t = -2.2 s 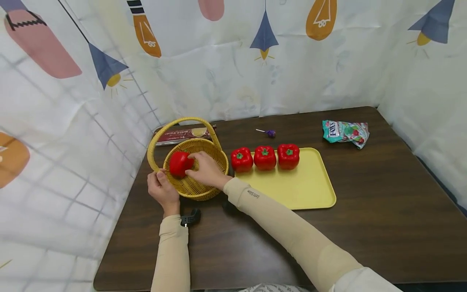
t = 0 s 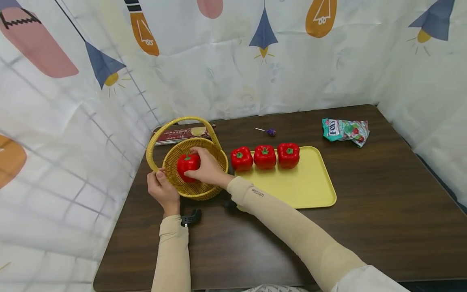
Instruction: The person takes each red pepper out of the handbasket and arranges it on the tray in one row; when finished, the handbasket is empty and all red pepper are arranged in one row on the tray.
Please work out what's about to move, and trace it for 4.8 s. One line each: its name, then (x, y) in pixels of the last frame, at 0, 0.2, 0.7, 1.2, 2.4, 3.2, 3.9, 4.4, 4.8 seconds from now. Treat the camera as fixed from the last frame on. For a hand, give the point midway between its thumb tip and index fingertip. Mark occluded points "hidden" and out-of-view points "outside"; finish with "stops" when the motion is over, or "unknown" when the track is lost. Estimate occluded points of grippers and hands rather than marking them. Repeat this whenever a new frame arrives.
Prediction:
red bell pepper: (189, 166) (192, 167) (205, 168) (218, 167) (279, 151) (317, 143) (319, 149) (317, 152) (314, 154)
right hand: (179, 161) (181, 163) (194, 164) (209, 164) (274, 150) (317, 141) (318, 147) (315, 150) (313, 152)

